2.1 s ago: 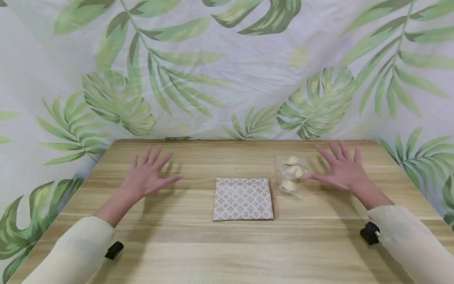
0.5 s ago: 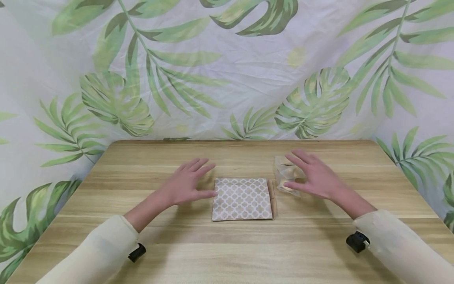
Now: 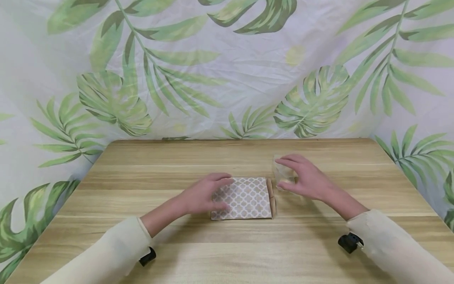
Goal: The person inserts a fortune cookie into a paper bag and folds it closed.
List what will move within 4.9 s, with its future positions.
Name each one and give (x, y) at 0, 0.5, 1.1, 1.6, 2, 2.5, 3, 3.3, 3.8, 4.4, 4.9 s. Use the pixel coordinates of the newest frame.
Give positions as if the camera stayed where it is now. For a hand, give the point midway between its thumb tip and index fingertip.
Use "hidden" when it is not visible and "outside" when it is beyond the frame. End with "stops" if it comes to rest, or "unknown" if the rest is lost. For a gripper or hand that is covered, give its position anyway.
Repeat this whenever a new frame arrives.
patterned paper bag: (243, 198) (240, 198) (234, 197) (230, 196) stops
left hand: (223, 192) (221, 198) (214, 197) (210, 196) (210, 196) (212, 195) (213, 195) stops
right hand: (268, 171) (260, 178) (250, 191) (249, 195) (250, 197) (243, 196) (243, 193) (243, 191) (241, 187) stops

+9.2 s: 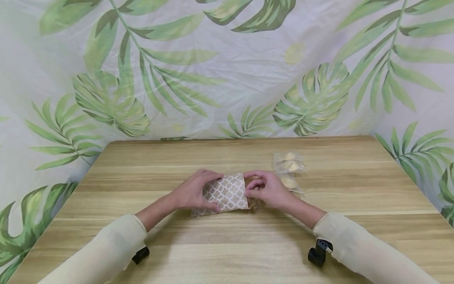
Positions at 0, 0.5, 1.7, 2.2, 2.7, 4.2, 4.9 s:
right hand: (235, 184) (240, 184) (270, 173) (277, 176) (277, 180) (277, 188) (276, 189)

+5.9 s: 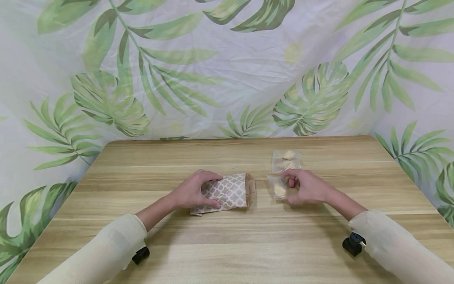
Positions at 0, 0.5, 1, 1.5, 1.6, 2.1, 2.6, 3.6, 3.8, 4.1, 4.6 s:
wrapped fortune cookie: (279, 189) (276, 188) (272, 186) (269, 186) (268, 185) (265, 187) (263, 188) (259, 189) (258, 188) (256, 187) (253, 184)
right hand: (274, 189) (271, 188) (268, 186) (265, 185) (264, 185) (261, 185) (260, 185) (254, 184) (253, 184) (250, 183) (249, 179)

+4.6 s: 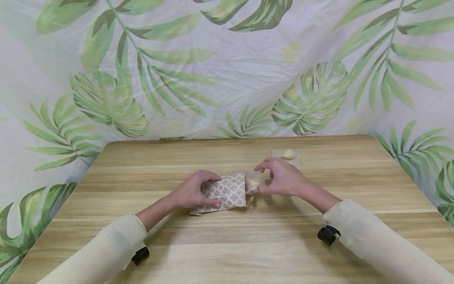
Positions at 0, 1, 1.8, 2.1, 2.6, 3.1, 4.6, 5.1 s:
right hand: (248, 179) (244, 188) (246, 187) (246, 185) (244, 189) (238, 190) (261, 174) (273, 164)

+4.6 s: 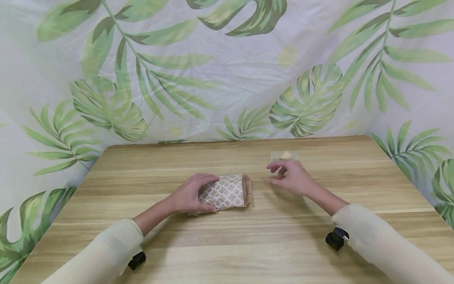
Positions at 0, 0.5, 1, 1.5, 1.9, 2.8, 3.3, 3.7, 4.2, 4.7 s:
wrapped fortune cookie: (286, 169) (286, 169) (286, 169) (285, 169) (285, 169) (282, 171) (282, 172) (279, 176) stops
right hand: (259, 175) (271, 165) (279, 165) (281, 166) (279, 168) (277, 170) (278, 170) (277, 173) stops

